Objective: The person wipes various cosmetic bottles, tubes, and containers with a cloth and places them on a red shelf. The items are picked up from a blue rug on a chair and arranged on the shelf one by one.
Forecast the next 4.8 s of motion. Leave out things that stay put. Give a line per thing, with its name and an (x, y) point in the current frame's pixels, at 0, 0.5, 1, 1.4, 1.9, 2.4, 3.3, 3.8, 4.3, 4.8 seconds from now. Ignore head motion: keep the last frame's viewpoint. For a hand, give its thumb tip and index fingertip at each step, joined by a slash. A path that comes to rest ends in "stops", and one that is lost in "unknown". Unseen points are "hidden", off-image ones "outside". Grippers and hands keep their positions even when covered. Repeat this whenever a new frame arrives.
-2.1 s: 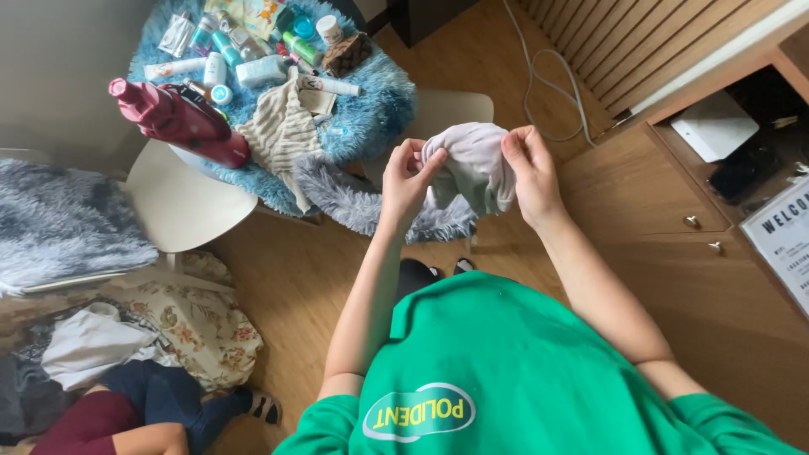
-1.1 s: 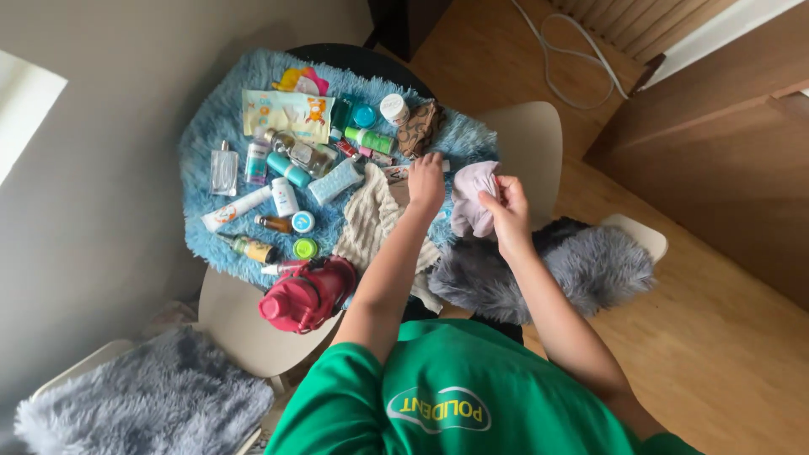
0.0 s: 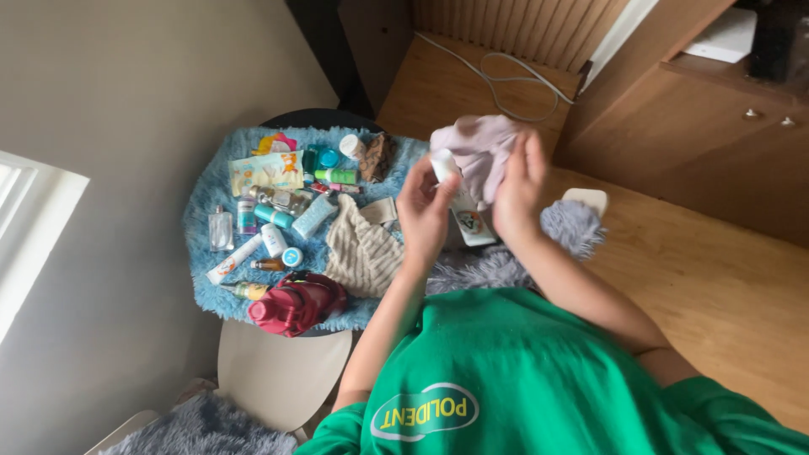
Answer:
pale pink cloth with orange trim: (480, 149) (577, 133) (581, 179) (561, 228) (591, 151) (556, 160) (485, 261) (468, 274) (432, 352) (416, 343)
white tube with orange logo: (461, 202) (558, 139) (576, 132) (479, 122) (610, 124) (550, 133) (360, 203) (233, 323) (252, 325) (262, 322)
left hand: (459, 179)/(451, 161) (534, 130)/(548, 103) (558, 104)/(550, 82) (399, 103)/(426, 79) (521, 148)/(539, 150) (529, 170)/(525, 186) (399, 227)/(390, 221) (267, 313)/(266, 313) (271, 314)/(270, 314) (273, 310)/(268, 301)
right hand: (525, 138)/(505, 131) (572, 154)/(587, 115) (573, 177)/(582, 138) (569, 204)/(557, 195) (634, 107)/(620, 90) (543, 166)/(547, 141) (491, 232)/(492, 228) (463, 252)/(467, 244) (437, 322)/(436, 325) (415, 321)/(413, 321)

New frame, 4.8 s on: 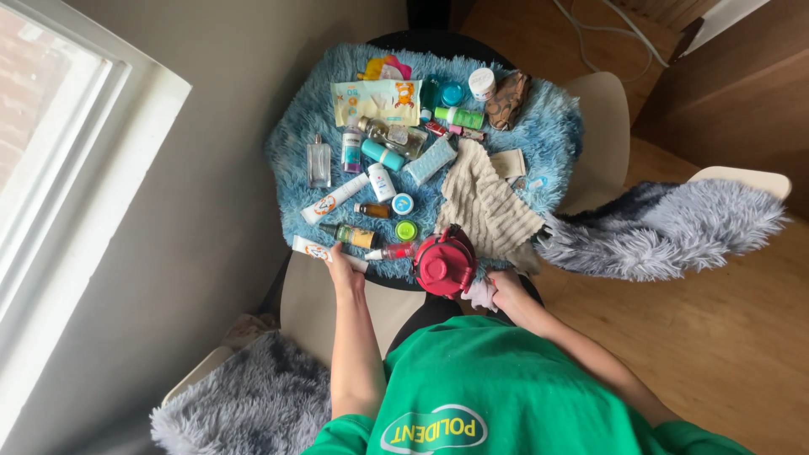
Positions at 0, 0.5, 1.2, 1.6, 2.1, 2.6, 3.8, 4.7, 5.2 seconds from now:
pale pink cloth with orange trim: (482, 293) (477, 293) (476, 292) (465, 292) (530, 281) (677, 270) (669, 252) (734, 293) (769, 286)
white tube with orange logo: (327, 254) (325, 249) (325, 243) (299, 250) (393, 277) (575, 200) (606, 233) (696, 218) (733, 214)
cream plastic chair: (598, 142) (598, 142) (598, 142) (598, 142) (598, 142) (636, 131) (656, 126) (796, 167) outside
gray furry chair cover: (660, 230) (660, 230) (660, 230) (660, 230) (660, 230) (756, 224) (717, 205) (796, 251) outside
left hand: (338, 243)/(330, 234) (339, 238)/(330, 229) (338, 232)/(328, 226) (320, 239)/(304, 239) (440, 247)/(431, 243) (609, 223)/(562, 209) (637, 218)/(624, 221) (743, 246)/(728, 243) (778, 234)/(753, 242)
right hand: (482, 271)/(480, 270) (482, 268)/(481, 265) (481, 272)/(481, 263) (474, 262)/(478, 258) (604, 248)/(576, 239) (723, 216)/(699, 222) (693, 205)/(687, 199) (783, 270)/(769, 258) outside/(790, 254)

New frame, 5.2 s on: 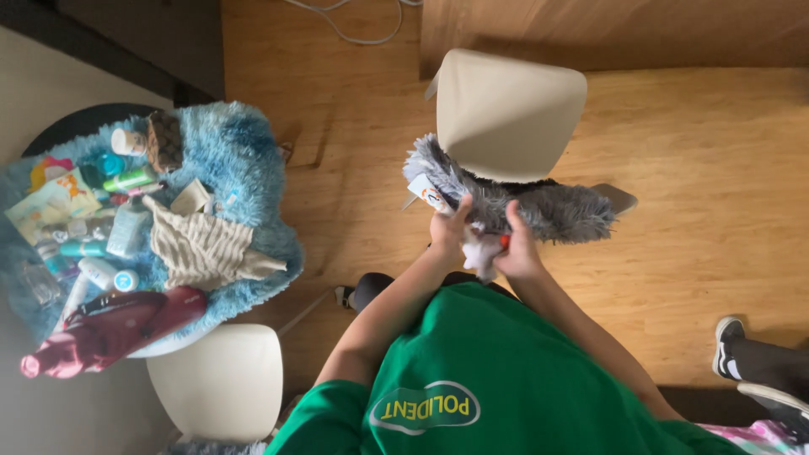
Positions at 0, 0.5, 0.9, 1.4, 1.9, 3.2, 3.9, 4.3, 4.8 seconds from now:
pale pink cloth with orange trim: (483, 252) (382, 195) (242, 128) (201, 14) outside outside outside outside outside
white tube with orange logo: (431, 195) (346, 179) (290, 163) (260, 85) outside outside outside outside outside
cream plastic chair: (508, 116) (486, 129) (486, 129) (486, 129) (486, 129) hidden hidden hidden hidden
gray furry chair cover: (512, 202) (510, 227) (510, 227) hidden hidden hidden hidden hidden hidden
left hand: (470, 198)/(467, 209) (344, 213)/(342, 189) (263, 186)/(268, 161) (231, 90)/(193, 73) outside outside outside outside outside
right hand: (513, 206)/(487, 213) (364, 236)/(350, 206) (241, 129)/(239, 76) (184, 19)/(193, 8) outside outside outside outside outside

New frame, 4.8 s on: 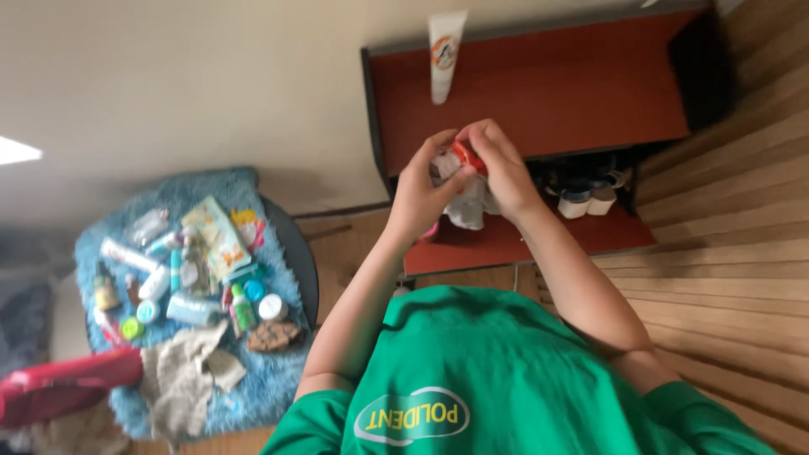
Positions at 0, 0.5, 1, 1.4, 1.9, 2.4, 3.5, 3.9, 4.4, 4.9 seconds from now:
pale pink cloth with orange trim: (463, 187) (379, 268) (266, 299) (232, 291) (234, 291) (263, 281) (509, 246) (505, 195) (469, 230) (480, 195)
dark teal bottle with blue cap: (243, 274) (243, 274) (243, 274) (243, 274) (269, 267) (306, 256) (416, 224) (469, 208) (424, 142) (474, 114)
left hand: (474, 173)/(453, 130) (311, 249)/(323, 239) (251, 285)/(236, 280) (229, 282)/(209, 280) (230, 270)/(230, 267) (276, 278)/(267, 255) (479, 266)/(485, 223) (472, 237)/(475, 202) (399, 141)/(436, 133) (460, 120)/(447, 90)
right hand: (479, 130)/(470, 139) (415, 257)/(402, 243) (285, 285)/(283, 286) (247, 298)/(227, 287) (236, 296)/(234, 283) (255, 301)/(260, 273) (515, 287)/(511, 217) (503, 229)/(493, 201) (504, 216)/(491, 193) (458, 135)/(473, 122)

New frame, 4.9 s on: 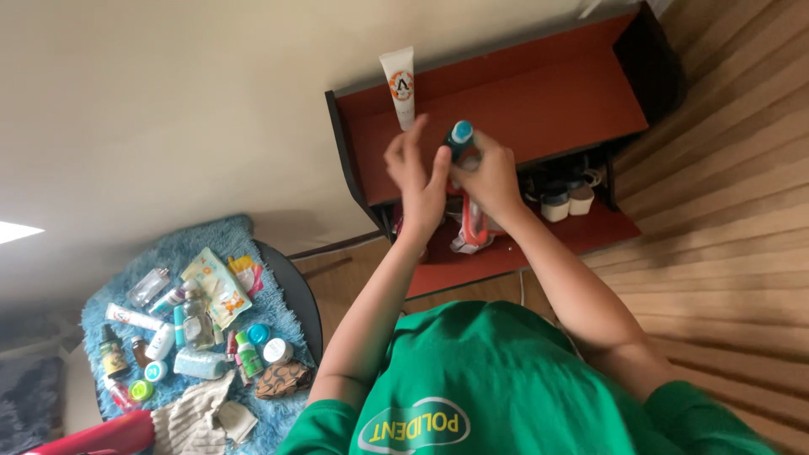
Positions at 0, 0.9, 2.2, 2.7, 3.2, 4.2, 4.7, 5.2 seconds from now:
pale pink cloth with orange trim: (473, 221) (468, 205) (489, 203) (487, 269) (454, 307) (274, 363) (259, 374) (237, 388)
white tube with orange logo: (401, 87) (399, 89) (420, 116) stops
dark teal bottle with blue cap: (458, 139) (431, 106) stops
small white jar: (277, 351) (277, 351) (277, 351) (277, 351) (277, 351) (266, 347) (274, 336) (289, 338)
left hand: (443, 151)/(427, 123) (415, 118)/(397, 101) (471, 188)/(446, 161) (476, 234)/(486, 224) (438, 322)/(422, 290) (248, 361)/(232, 358) (255, 364)/(225, 351) (270, 380)/(238, 362)
right hand: (443, 165)/(456, 150) (428, 131)/(440, 105) (502, 154)/(487, 141) (501, 235)/(486, 221) (480, 287)/(465, 275) (271, 356)/(276, 344) (263, 370)/(268, 363) (257, 397)/(235, 398)

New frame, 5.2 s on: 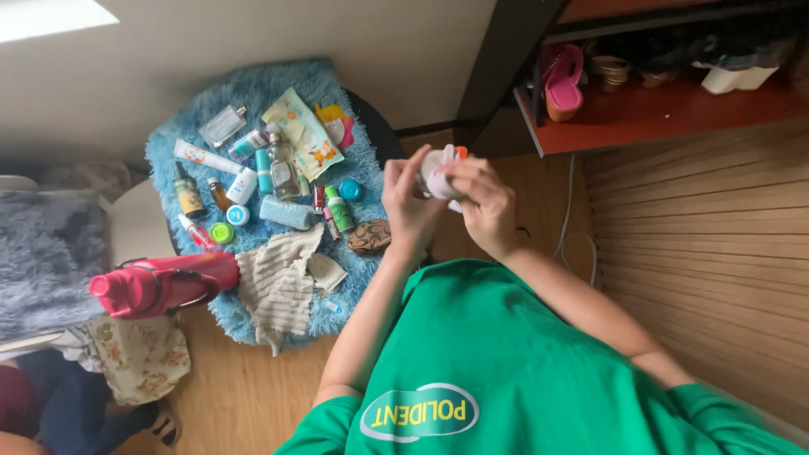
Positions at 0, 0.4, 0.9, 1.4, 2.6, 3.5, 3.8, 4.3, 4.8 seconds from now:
pale pink cloth with orange trim: (442, 172) (491, 162) (529, 152) (662, 96) (804, 41) (752, 27) (714, 54) (736, 79) (776, 88)
small white jar: (427, 177) (463, 167) (486, 158) (612, 140) (717, 65) (674, 56) (626, 67) (660, 69) (674, 37)
left hand: (452, 187)/(432, 153) (489, 179)/(477, 135) (514, 175)/(498, 124) (661, 160)/(642, 93) (805, 18)/(787, 9) outside (683, 10)/(668, 16) outside/(725, 12) outside
right hand: (457, 189)/(446, 178) (495, 181)/(487, 172) (546, 162)/(540, 146) (665, 104)/(664, 84) (798, 56)/(803, 21) (751, 27)/(746, 3) (707, 70)/(728, 29) (729, 73)/(743, 49) (795, 28)/(789, 23)

